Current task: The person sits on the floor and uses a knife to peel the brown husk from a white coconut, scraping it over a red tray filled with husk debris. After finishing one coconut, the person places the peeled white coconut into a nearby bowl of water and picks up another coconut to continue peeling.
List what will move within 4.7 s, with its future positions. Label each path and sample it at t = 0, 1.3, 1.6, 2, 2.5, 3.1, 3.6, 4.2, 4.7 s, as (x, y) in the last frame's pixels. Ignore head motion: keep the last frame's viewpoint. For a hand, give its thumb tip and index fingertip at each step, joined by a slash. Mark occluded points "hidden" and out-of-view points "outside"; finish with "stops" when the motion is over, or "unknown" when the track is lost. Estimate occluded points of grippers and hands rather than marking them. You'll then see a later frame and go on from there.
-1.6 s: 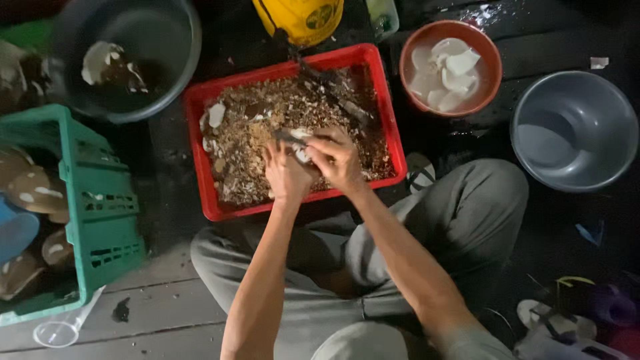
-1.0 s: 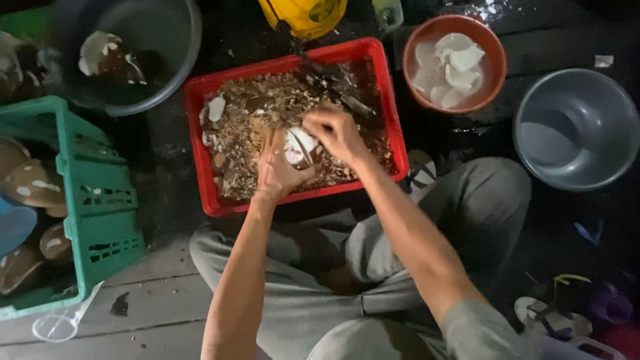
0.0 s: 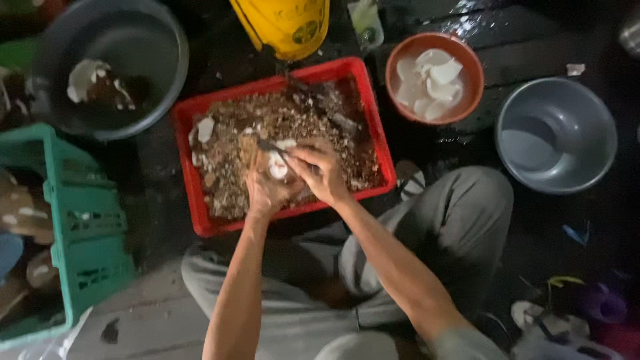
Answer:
small dark peeling knife: (274, 148) (273, 148) (271, 137) (282, 140) (293, 134) (287, 139) (303, 143) (303, 138) (307, 142)
left hand: (303, 173)/(277, 146) (309, 168)/(274, 134) (306, 169)/(276, 141) (305, 169)/(272, 141) (308, 172)/(268, 139) (311, 176)/(272, 139) (305, 173)/(268, 135) (311, 175)/(271, 137) (306, 163)/(262, 139)
right hand: (297, 155)/(297, 147) (293, 156)/(291, 151) (288, 151)/(287, 147) (296, 152)/(292, 141) (301, 147)/(298, 139) (294, 148)/(290, 148) (304, 149)/(300, 141) (309, 147)/(306, 139) (314, 152)/(313, 144)

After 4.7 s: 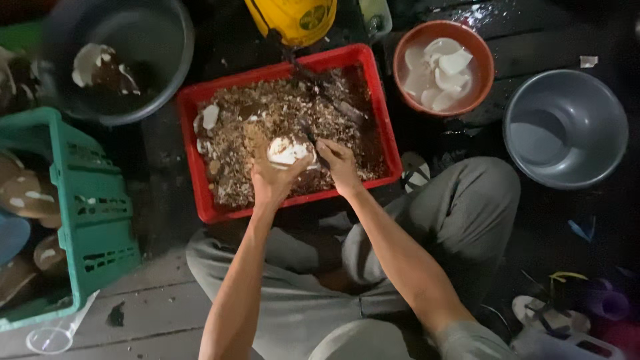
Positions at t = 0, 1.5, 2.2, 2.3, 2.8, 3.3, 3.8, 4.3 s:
partly peeled white coconut piece: (288, 152) (297, 157) (296, 168) (295, 157) stops
small dark peeling knife: (313, 139) (287, 129) (269, 154) (277, 133) (290, 135) (293, 135) (311, 137) (304, 133)
left hand: (312, 160)/(269, 135) (314, 176)/(283, 144) (321, 181)/(289, 139) (318, 181)/(282, 140) (312, 174)/(287, 138) (316, 173)/(280, 133) (311, 180)/(284, 138) (311, 178)/(280, 139)
right hand: (320, 149)/(319, 141) (295, 144)/(293, 142) (290, 151)/(289, 150) (296, 143)/(295, 141) (306, 143)/(303, 143) (305, 144)/(304, 140) (313, 142)/(312, 132) (313, 140)/(310, 132)

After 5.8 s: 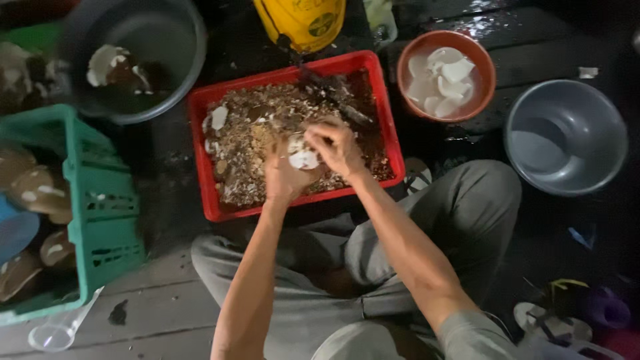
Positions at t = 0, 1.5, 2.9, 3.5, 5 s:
small dark peeling knife: (301, 129) (293, 139) (288, 134) (289, 141) (329, 125)
left hand: (320, 166)/(284, 132) (319, 166)/(284, 130) (320, 166)/(288, 134) (323, 164)/(283, 127) (320, 184)/(286, 125)
right hand: (304, 139)/(300, 135) (310, 145)/(306, 139) (308, 147)/(303, 144) (311, 150)/(311, 139) (335, 136)/(333, 130)

